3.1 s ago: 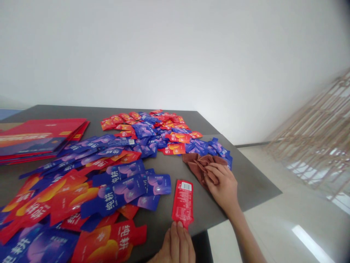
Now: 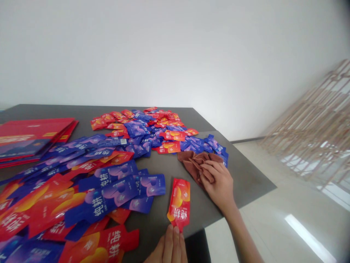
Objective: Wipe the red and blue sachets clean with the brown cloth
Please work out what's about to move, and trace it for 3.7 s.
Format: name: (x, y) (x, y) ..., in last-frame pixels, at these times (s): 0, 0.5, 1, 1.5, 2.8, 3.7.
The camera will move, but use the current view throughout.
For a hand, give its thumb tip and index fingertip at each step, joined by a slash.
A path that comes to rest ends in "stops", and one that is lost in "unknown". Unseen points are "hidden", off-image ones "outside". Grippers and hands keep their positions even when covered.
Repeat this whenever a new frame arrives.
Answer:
brown cloth: (197, 164) (197, 164) (197, 164) (204, 171) (199, 179) (195, 172)
right hand: (202, 173)/(200, 167) (202, 173)/(200, 167) (202, 172)/(200, 167) (183, 233)/(172, 216) (200, 189)/(194, 184) (199, 168)/(196, 167)

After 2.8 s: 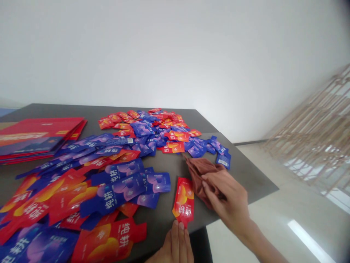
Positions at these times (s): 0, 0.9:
brown cloth: (203, 178) (199, 171)
right hand: (204, 186)/(198, 182) (202, 167)/(199, 166)

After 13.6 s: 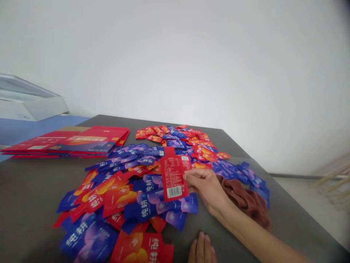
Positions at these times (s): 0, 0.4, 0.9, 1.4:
red sachet: (174, 176) (198, 195) (199, 199) (228, 205)
left hand: (213, 243)/(209, 246) outside/(211, 248) outside/(212, 249) outside/(211, 250)
right hand: (181, 176)/(179, 178) (208, 199)/(202, 196) (211, 203)/(204, 201) (220, 205)/(213, 203)

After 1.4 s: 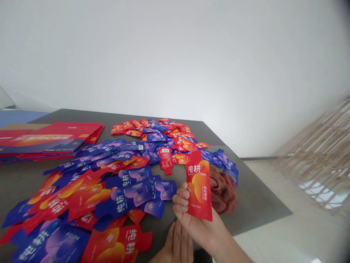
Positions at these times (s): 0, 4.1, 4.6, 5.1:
brown cloth: (221, 190) (221, 190) (221, 183) (211, 182)
red sachet: (199, 188) (185, 225) (186, 223) (187, 220)
right hand: (191, 189)/(187, 188) (190, 205)/(189, 218) (191, 191)/(186, 187) (205, 186)/(201, 184)

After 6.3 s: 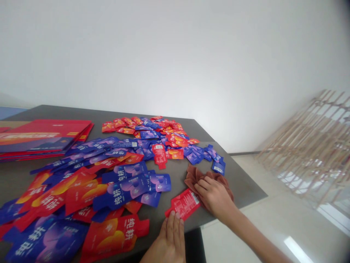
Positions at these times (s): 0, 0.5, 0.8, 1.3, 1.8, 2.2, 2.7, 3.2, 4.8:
brown cloth: (208, 183) (187, 196) (195, 190) (207, 184) (210, 188) (213, 188) (212, 188) (209, 183) (186, 197)
red sachet: (184, 205) (180, 209) (177, 212) (184, 205) (187, 202) (187, 200) (189, 209) (188, 210) (182, 216)
left hand: (183, 243)/(182, 224) (181, 243)/(180, 228) (180, 241)/(182, 223) (181, 241)/(181, 223) (179, 221)/(182, 204) (180, 217)/(188, 194) (185, 237)/(188, 220) (190, 245)/(198, 226) (175, 241)/(173, 227)
right hand: (196, 189)/(195, 193) (173, 224)/(173, 222) (182, 209)/(184, 207) (197, 190)/(197, 194) (213, 182)/(209, 182) (216, 182)/(212, 182) (216, 181)/(212, 181) (207, 193)/(208, 178) (191, 206)/(189, 203)

